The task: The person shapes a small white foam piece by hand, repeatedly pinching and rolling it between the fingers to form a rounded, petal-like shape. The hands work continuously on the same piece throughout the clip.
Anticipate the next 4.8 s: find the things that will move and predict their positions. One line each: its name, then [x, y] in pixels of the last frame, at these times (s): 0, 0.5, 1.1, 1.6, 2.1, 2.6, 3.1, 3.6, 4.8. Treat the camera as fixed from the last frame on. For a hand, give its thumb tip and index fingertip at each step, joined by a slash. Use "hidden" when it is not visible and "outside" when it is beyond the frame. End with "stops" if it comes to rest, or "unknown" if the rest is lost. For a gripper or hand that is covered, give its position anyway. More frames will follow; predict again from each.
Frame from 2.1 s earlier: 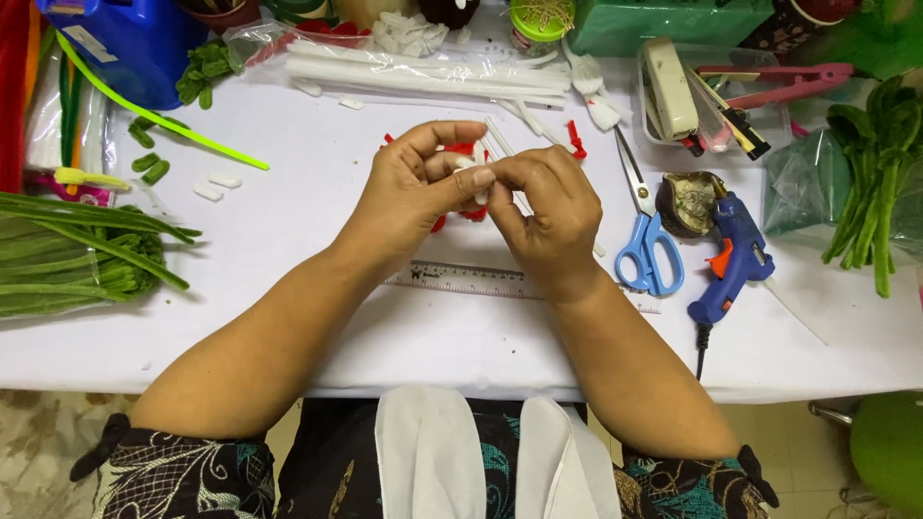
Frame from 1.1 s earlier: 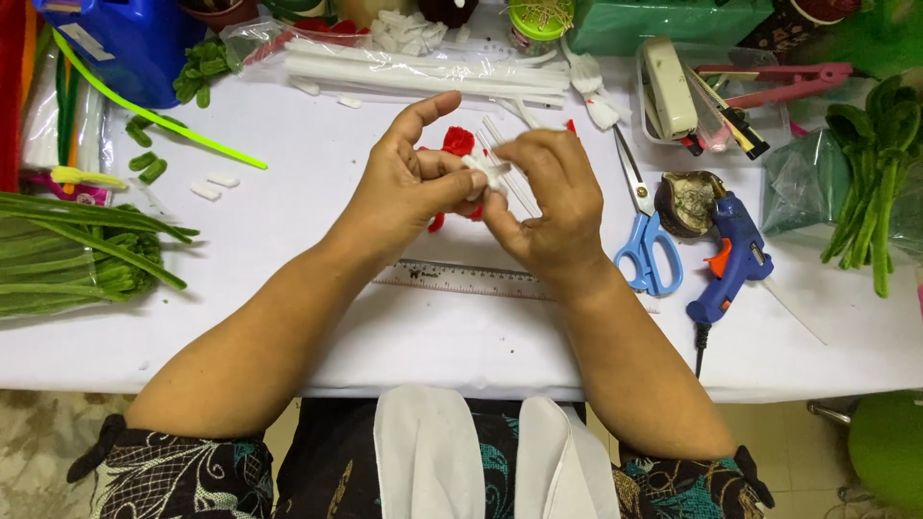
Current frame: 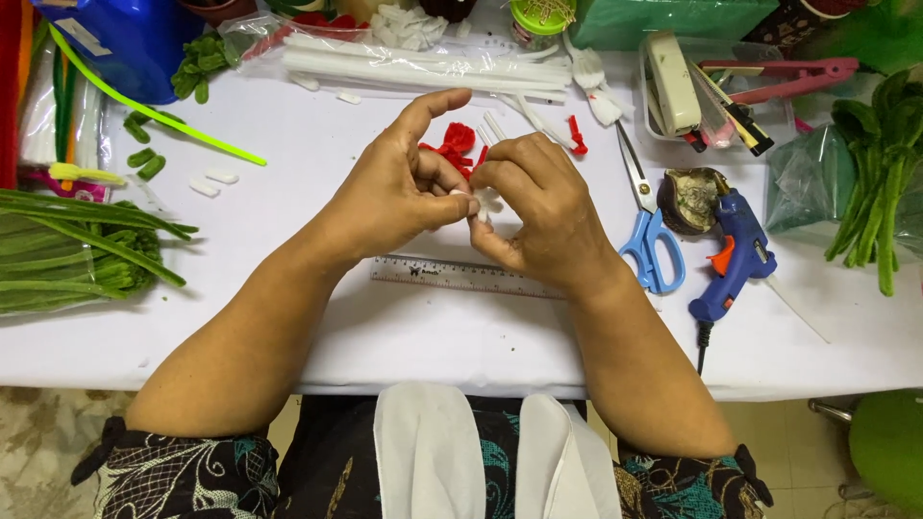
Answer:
small white flower-shaped craft piece: [477, 203] [491, 155] [490, 153] [482, 155] [480, 152] [500, 150] [501, 158] [501, 167] [502, 176]
left hand: [472, 205]/[470, 98] [472, 159]/[457, 91] [491, 168]/[434, 83] [479, 167]/[420, 90] [478, 157]/[437, 88] [484, 158]/[458, 140] [490, 165]/[493, 161] [485, 161]/[490, 169] [492, 179]/[496, 180]
right hand: [476, 201]/[479, 182] [490, 167]/[494, 158] [502, 162]/[506, 161] [493, 170]/[498, 168] [492, 171]/[496, 165] [515, 154]/[512, 151] [507, 168]/[505, 172] [523, 165]/[512, 151] [503, 182]/[508, 168]

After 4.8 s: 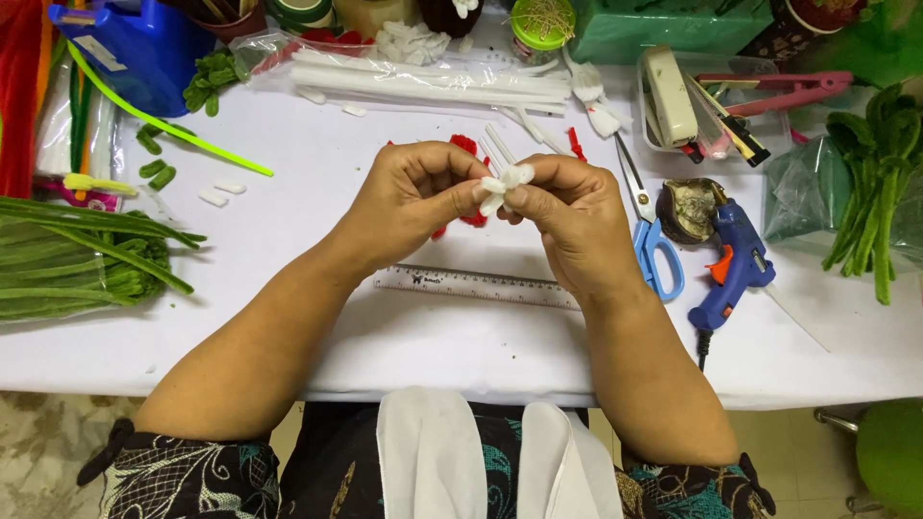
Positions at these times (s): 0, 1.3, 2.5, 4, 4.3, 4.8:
small white flower-shaped craft piece: [502, 186] [491, 184] [491, 163] [491, 177] stops
left hand: [493, 189]/[496, 190] [486, 193]/[490, 194] [485, 176]/[487, 161] [447, 172]/[460, 93] [479, 184]/[463, 96] [487, 186]/[449, 82]
right hand: [503, 192]/[508, 178] [501, 182]/[498, 174] [511, 171]/[517, 167] [509, 182]/[514, 173] [502, 181]/[502, 176] [499, 186]/[506, 187]

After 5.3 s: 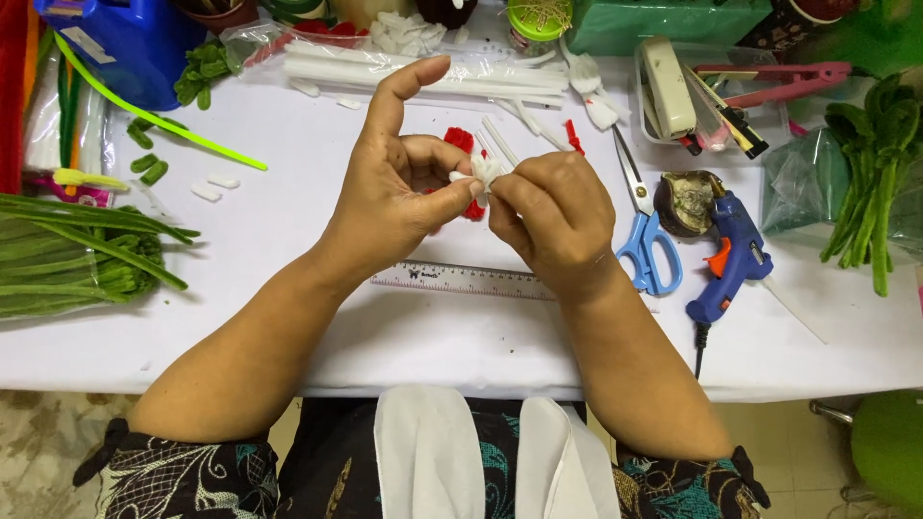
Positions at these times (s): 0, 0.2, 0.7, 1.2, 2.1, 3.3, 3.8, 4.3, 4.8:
small white flower-shaped craft piece: [482, 176] [484, 176] [482, 175] [478, 172] [474, 209] [482, 194] [477, 201] [475, 188] [476, 179]
left hand: [480, 184]/[445, 69] [481, 185]/[443, 69] [478, 185]/[443, 61] [474, 177]/[436, 58] [472, 216]/[469, 94] [488, 204]/[475, 100] [485, 218]/[477, 100] [480, 196]/[460, 90] [480, 188]/[451, 84]
right hand: [494, 182]/[500, 185] [498, 180]/[503, 184] [491, 184]/[493, 192] [492, 179]/[492, 185] [494, 206]/[484, 202] [497, 185]/[495, 186] [490, 195]/[494, 201] [485, 187]/[494, 181] [487, 182]/[496, 178]

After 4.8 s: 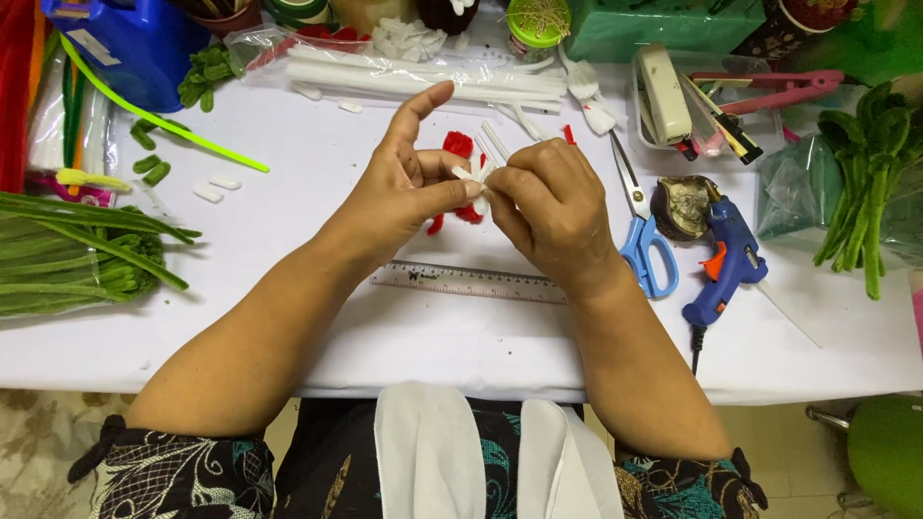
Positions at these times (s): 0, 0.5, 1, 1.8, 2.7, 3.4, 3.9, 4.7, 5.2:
small white flower-shaped craft piece: [476, 180] [482, 193] [473, 186] [479, 197] [477, 187] [481, 173] [473, 206] [479, 182] [473, 177]
left hand: [479, 189]/[452, 87] [481, 204]/[467, 86] [471, 191]/[444, 70] [476, 201]/[455, 85] [477, 191]/[450, 70] [479, 173]/[438, 79] [482, 202]/[464, 105] [481, 184]/[454, 79] [476, 175]/[442, 89]
right hand: [487, 182]/[496, 179] [488, 195]/[489, 210] [492, 181]/[494, 187] [492, 185]/[490, 180] [488, 191]/[498, 198] [498, 168]/[498, 172] [485, 196]/[490, 196] [489, 179]/[493, 196] [495, 173]/[495, 165]

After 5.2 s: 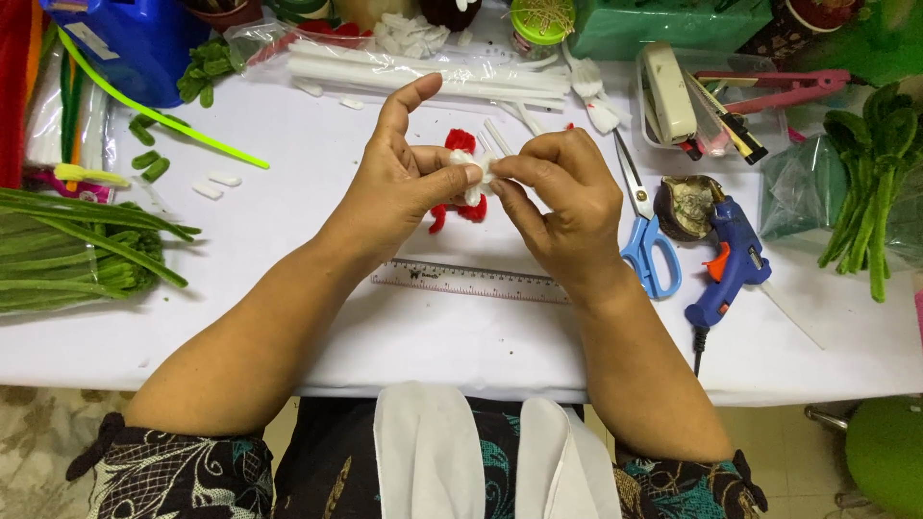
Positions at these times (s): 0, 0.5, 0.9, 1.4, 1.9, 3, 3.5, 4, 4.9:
small white flower-shaped craft piece: [475, 174] [478, 193] [482, 178] [473, 170] [472, 192] [480, 177] [483, 174] [489, 175] [496, 178]
left hand: [477, 172]/[443, 84] [483, 186]/[461, 94] [483, 182]/[446, 63] [474, 169]/[432, 70] [480, 194]/[449, 73] [485, 189]/[453, 78] [487, 182]/[448, 79] [488, 187]/[488, 142] [496, 184]/[491, 173]
right hand: [497, 170]/[496, 162] [490, 185]/[502, 179] [490, 184]/[488, 200] [497, 166]/[498, 146] [486, 186]/[496, 187] [518, 155]/[505, 169] [501, 171]/[508, 183] [497, 176]/[495, 171] [500, 177]/[500, 169]

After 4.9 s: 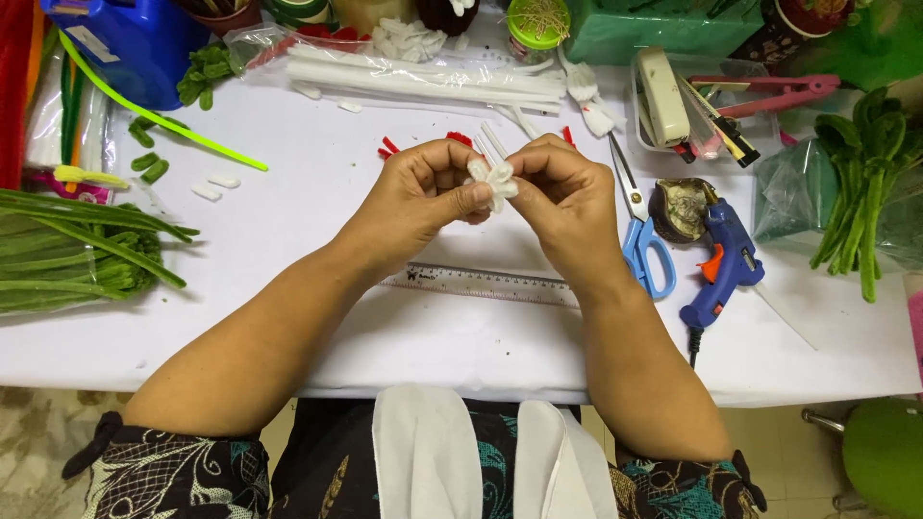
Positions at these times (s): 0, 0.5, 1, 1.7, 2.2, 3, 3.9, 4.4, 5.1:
small white flower-shaped craft piece: [493, 182] [487, 172] [494, 179] [495, 171] [487, 174] [476, 177] [475, 196] [468, 195] [477, 173]
left hand: [494, 187]/[488, 177] [491, 182]/[483, 171] [492, 183]/[497, 154] [491, 177]/[492, 161] [486, 175]/[493, 161] [487, 190]/[488, 180] [485, 210]/[488, 198] [478, 204]/[480, 189] [478, 175]/[483, 162]
right hand: [497, 181]/[497, 173] [492, 170]/[489, 161] [504, 161]/[503, 167] [501, 163]/[503, 165] [485, 165]/[484, 167] [490, 166]/[489, 172] [474, 183]/[470, 177] [475, 173]/[483, 183] [488, 164]/[492, 163]

